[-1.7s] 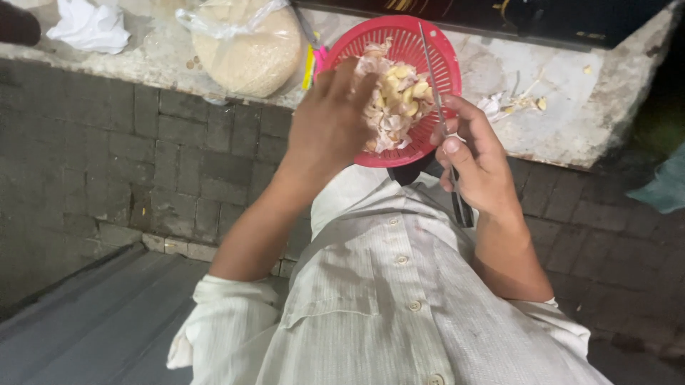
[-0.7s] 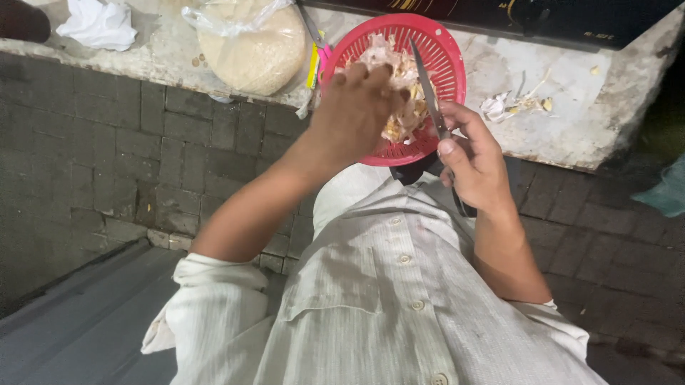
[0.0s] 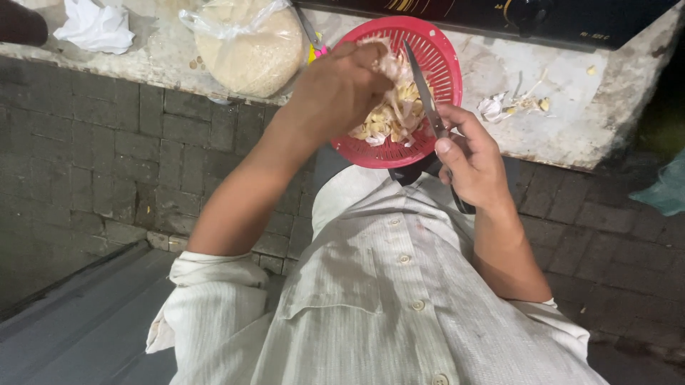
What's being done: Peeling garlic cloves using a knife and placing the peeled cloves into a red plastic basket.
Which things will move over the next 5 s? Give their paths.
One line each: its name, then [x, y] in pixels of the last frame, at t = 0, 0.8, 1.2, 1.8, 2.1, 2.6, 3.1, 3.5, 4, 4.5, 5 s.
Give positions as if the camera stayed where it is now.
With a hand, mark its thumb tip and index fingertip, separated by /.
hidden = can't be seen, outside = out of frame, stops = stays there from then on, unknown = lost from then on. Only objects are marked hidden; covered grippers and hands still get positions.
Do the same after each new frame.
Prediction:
left hand: [381, 94]/[383, 98] [357, 104]/[365, 108] [378, 90]/[377, 96] [387, 128]/[403, 111] [375, 105]/[397, 95] [379, 99]/[387, 86] [397, 122]/[419, 110] [391, 94]/[386, 107] [352, 86]/[363, 99] [378, 120]/[378, 114] [376, 116]/[376, 112]

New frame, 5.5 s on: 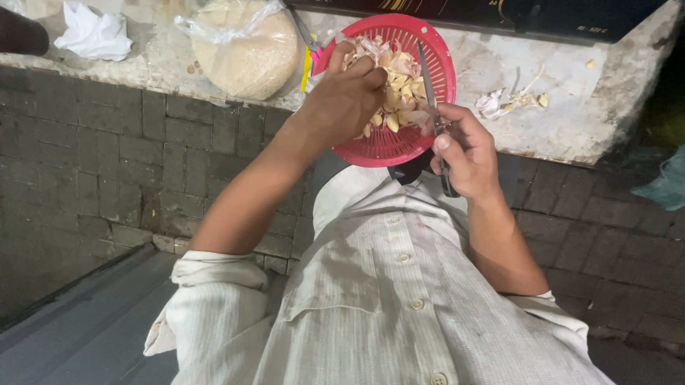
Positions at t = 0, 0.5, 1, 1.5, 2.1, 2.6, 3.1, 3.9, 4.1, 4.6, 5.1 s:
left hand: [367, 99]/[369, 107] [382, 115]/[388, 109] [404, 126]/[389, 113] [379, 97]/[377, 92] [351, 120]/[381, 59] [407, 87]/[408, 64] [356, 97]/[372, 69] [364, 80]/[367, 58] [332, 100]/[346, 74] [352, 86]/[373, 97] [347, 76]/[337, 88]

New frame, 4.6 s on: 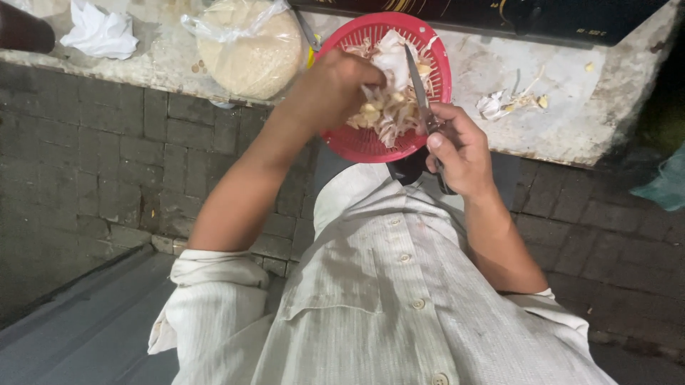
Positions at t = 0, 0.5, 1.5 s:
left hand: [356, 85]/[377, 96] [352, 75]/[342, 86] [364, 78]/[358, 84]

